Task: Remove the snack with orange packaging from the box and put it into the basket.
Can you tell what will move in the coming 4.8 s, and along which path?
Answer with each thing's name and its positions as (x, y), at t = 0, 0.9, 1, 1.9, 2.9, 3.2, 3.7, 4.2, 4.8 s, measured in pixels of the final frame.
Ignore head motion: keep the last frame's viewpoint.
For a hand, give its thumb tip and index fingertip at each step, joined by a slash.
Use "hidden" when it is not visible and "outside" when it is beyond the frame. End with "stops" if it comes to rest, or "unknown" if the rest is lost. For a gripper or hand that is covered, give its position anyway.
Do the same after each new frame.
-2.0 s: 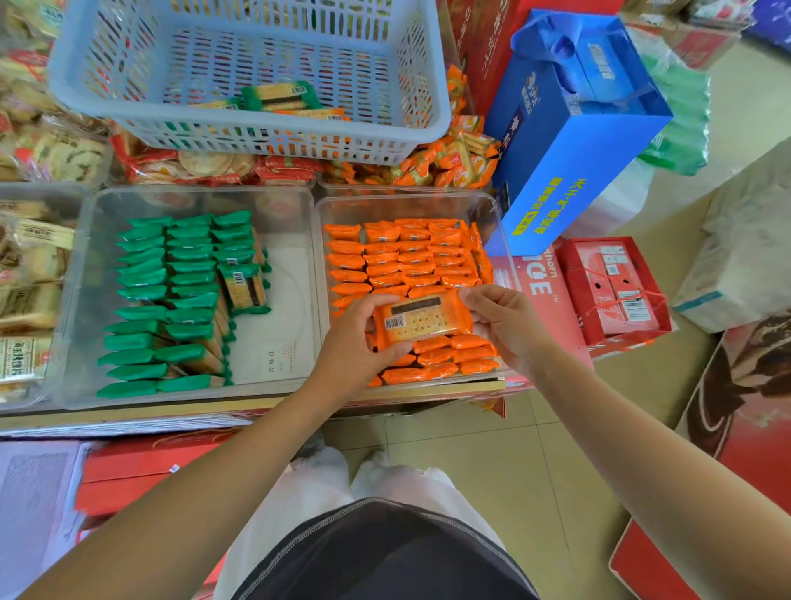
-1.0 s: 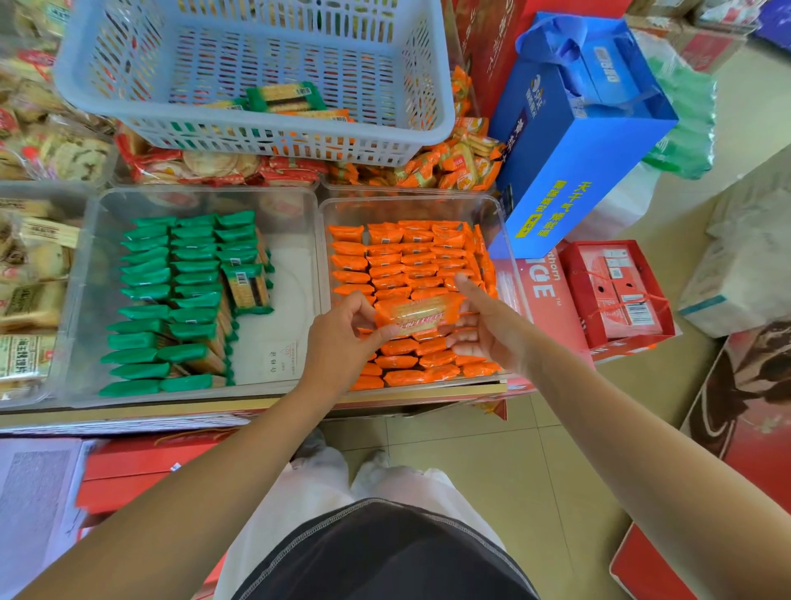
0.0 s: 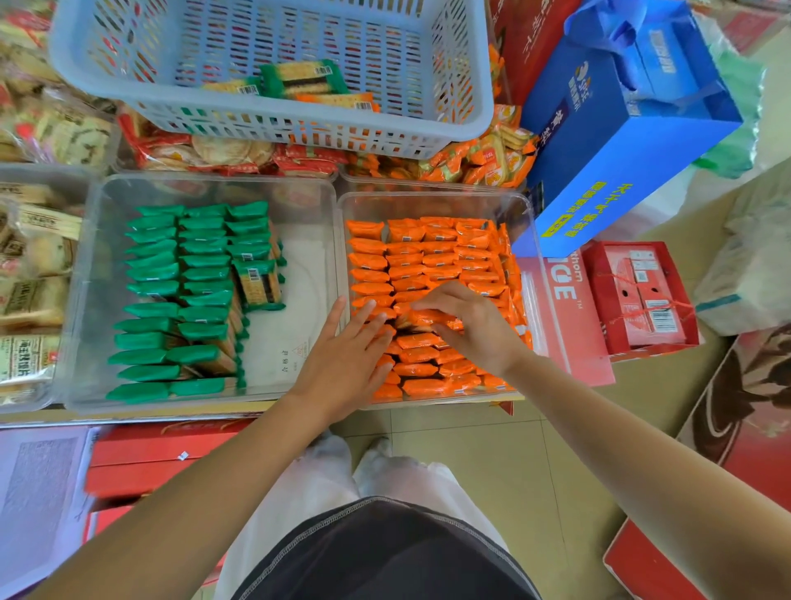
orange cracker packet: (421, 318) (408, 307) hidden hidden hidden hidden hidden hidden hidden
orange cracker packet: hidden (409, 293) (411, 294) (443, 314) (441, 326) (439, 327) (436, 333) (426, 301) (410, 301)
left hand: (392, 359)/(381, 336) (387, 352)/(383, 329) (387, 352)/(383, 329) (427, 336)/(421, 307) (399, 325)/(418, 333) (421, 355)/(416, 315) (395, 338)/(401, 309) (386, 356)/(372, 333) (385, 351)/(373, 326)
right hand: (438, 325)/(415, 302) (421, 299)/(418, 299) (430, 281)/(427, 281) (490, 300)/(482, 299) (485, 306)/(482, 302) (477, 315)/(474, 295) (463, 329)/(456, 311) (447, 299)/(438, 273) (426, 306)/(414, 283)

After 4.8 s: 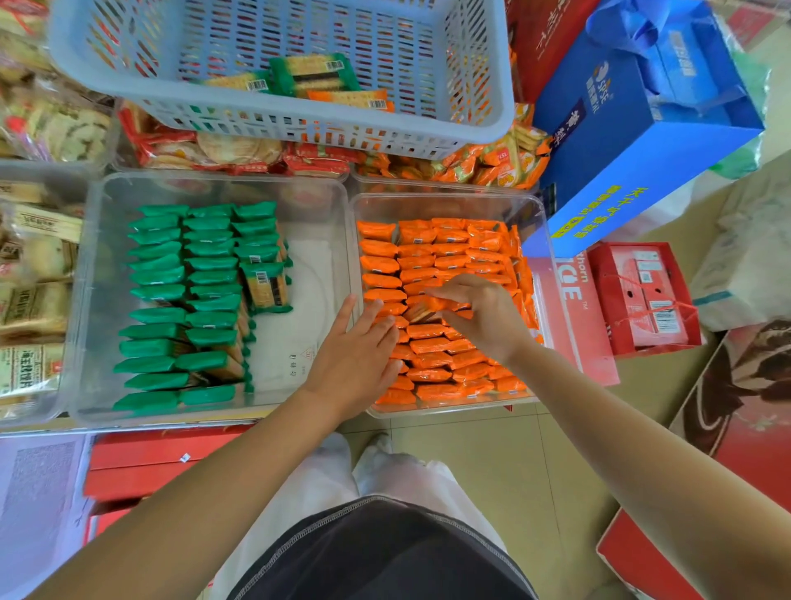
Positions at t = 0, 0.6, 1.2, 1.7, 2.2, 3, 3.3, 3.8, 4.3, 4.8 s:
orange cracker packet: hidden (422, 286) (428, 287) (445, 287) (456, 298) (458, 277) (454, 274) (451, 273) (433, 291) (419, 304)
left hand: (401, 358)/(386, 331) (398, 345)/(391, 315) (396, 345)/(388, 321) (403, 288)/(402, 281) (408, 290)/(413, 281) (421, 261)/(445, 306) (415, 264)/(436, 289) (416, 325)/(416, 271) (408, 337)/(397, 293) (397, 334)/(386, 307)
right hand: (441, 312)/(429, 288) (441, 300)/(433, 294) (453, 277)/(451, 276) (488, 274)/(489, 273) (500, 271)/(504, 290) (506, 268)/(499, 272) (504, 268)/(501, 267) (479, 264)/(484, 251) (452, 291)/(440, 278) (433, 302)/(428, 296)

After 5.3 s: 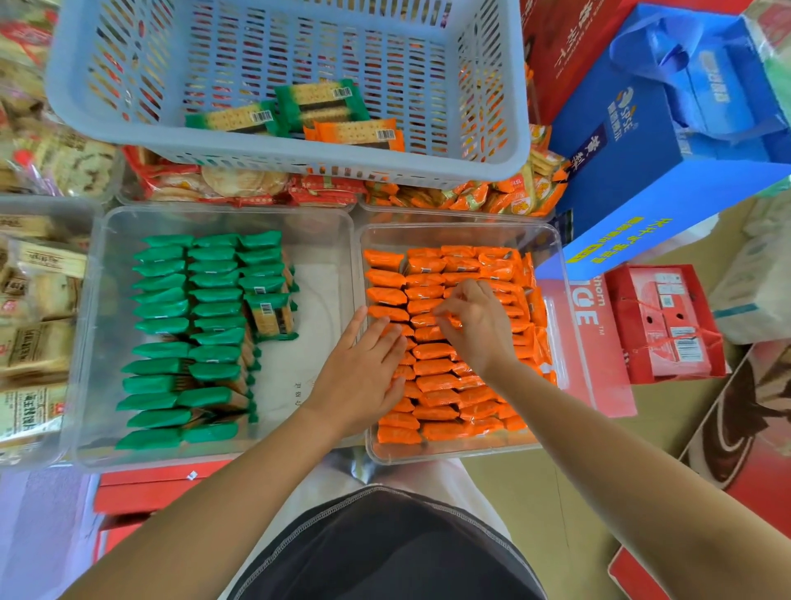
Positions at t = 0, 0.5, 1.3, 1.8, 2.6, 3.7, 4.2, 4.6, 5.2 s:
orange cracker packet: (426, 320) (459, 296) (462, 330) (457, 324) (455, 326) (436, 312) (429, 320) stops
left hand: (404, 371)/(395, 340) (416, 348)/(409, 301) (420, 342)/(427, 322) (442, 353)/(429, 303) (412, 311)/(422, 324) (407, 364)/(391, 325) (400, 362)/(382, 338) (401, 360)/(386, 336) (400, 360)/(387, 332)
right hand: (442, 315)/(439, 312) (504, 285)/(502, 288) (502, 300)/(487, 307) (503, 298)/(489, 293) (496, 310)/(496, 309) (458, 309)/(448, 292) (442, 327)/(439, 312) (434, 331)/(429, 320) (447, 290)/(441, 287)

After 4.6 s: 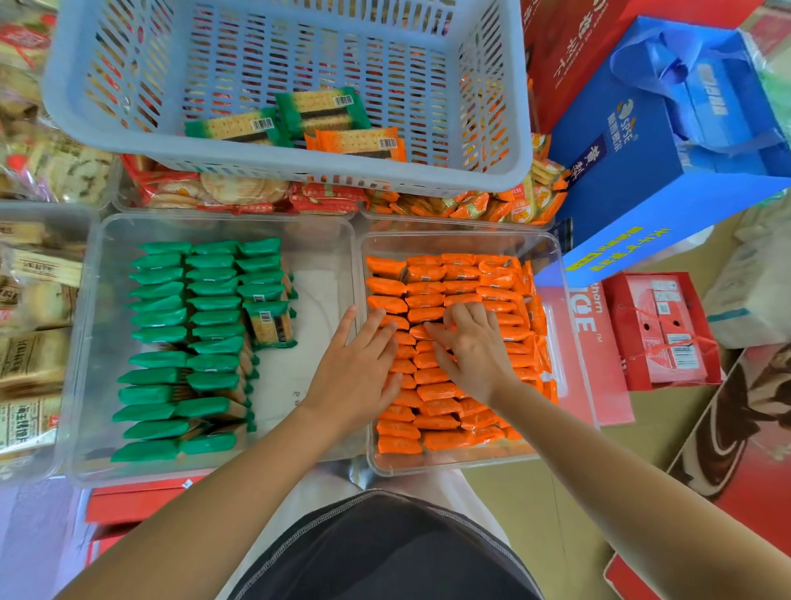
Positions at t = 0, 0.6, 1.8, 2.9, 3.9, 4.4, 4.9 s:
orange cracker packet: (425, 314) (426, 309) (455, 333) (455, 333) (444, 303) (426, 317) (424, 318)
left hand: (401, 369)/(386, 345) (401, 369)/(388, 341) (412, 324)/(420, 313) (408, 303)/(432, 333) (409, 358)/(397, 311) (403, 361)/(384, 329) (395, 342)/(390, 305)
right hand: (435, 340)/(429, 329) (448, 299)/(442, 296) (499, 309)/(500, 324) (498, 331)/(509, 323) (472, 302)/(464, 284) (437, 323)/(432, 313) (440, 301)/(434, 293)

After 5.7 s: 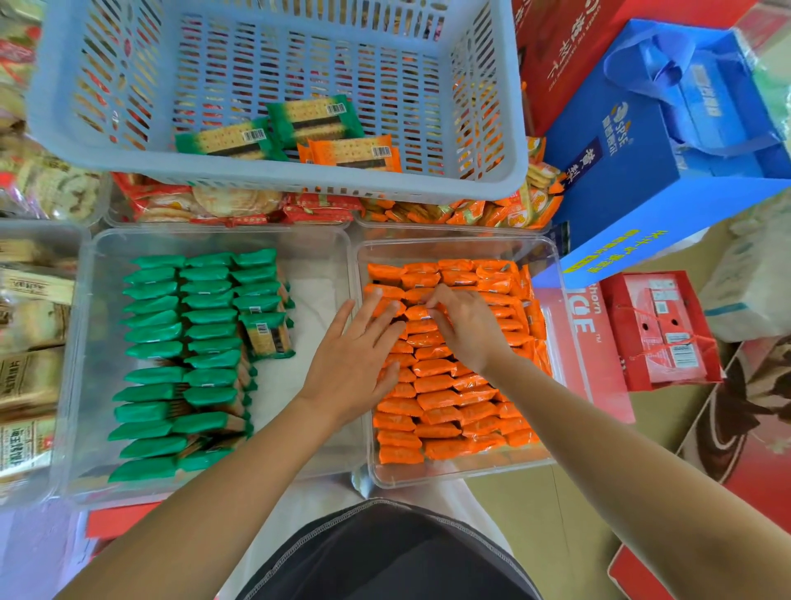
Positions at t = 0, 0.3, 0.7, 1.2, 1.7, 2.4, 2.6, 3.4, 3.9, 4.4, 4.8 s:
orange cracker packet: (420, 310) (432, 299) (454, 305) (466, 332) (456, 324) (454, 341) (455, 337) (425, 309) (420, 313) stops
left hand: (397, 359)/(394, 324) (409, 353)/(389, 324) (420, 311)/(409, 285) (415, 326)/(431, 317) (441, 348)/(429, 338) (423, 347)/(430, 332) (429, 370)/(428, 322) (405, 360)/(384, 333) stops
right hand: (431, 308)/(428, 308) (461, 285)/(460, 287) (493, 298)/(498, 306) (506, 301)/(494, 315) (506, 303)/(496, 313) (504, 314)/(484, 317) (478, 323)/(479, 310) (435, 311)/(421, 296) (439, 302)/(429, 292) (432, 304)/(430, 298) (435, 290)/(432, 294)

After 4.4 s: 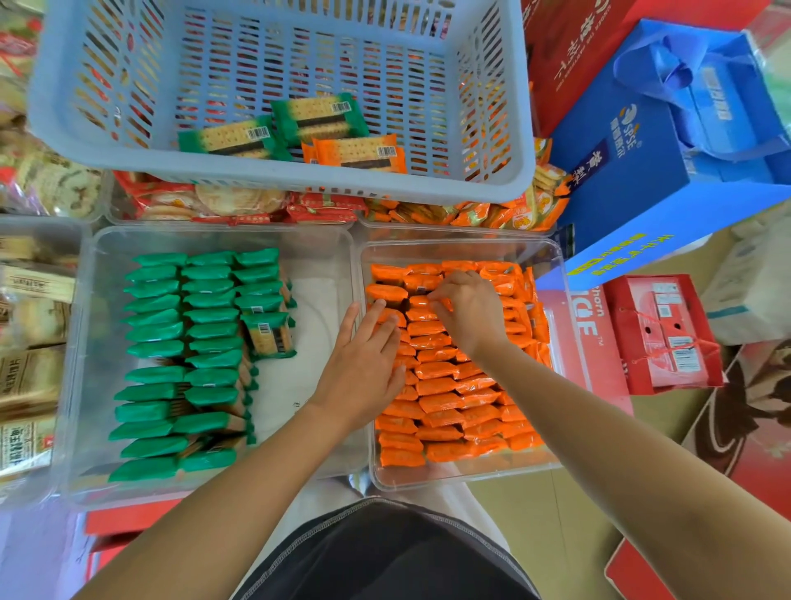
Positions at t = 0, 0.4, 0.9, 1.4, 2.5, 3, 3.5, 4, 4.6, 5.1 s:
orange cracker packet: (423, 301) (423, 301) (427, 302) (428, 291) (463, 330) (467, 326) (474, 329) (470, 299) (431, 290) (425, 282)
left hand: (404, 360)/(390, 333) (403, 362)/(389, 334) (400, 363)/(386, 337) (411, 321)/(395, 284) (417, 315)/(433, 331) (453, 350)/(447, 320) (438, 325)/(451, 346) (423, 348)/(415, 312) (419, 340)/(392, 299) (413, 338)/(383, 313)
right hand: (435, 305)/(433, 300) (439, 292)/(435, 296) (444, 298)/(442, 299) (449, 284)/(446, 288) (507, 301)/(497, 320) (529, 303)/(506, 300) (525, 324)/(524, 327) (495, 301)/(502, 281) (448, 298)/(440, 280) (438, 301)/(430, 294)

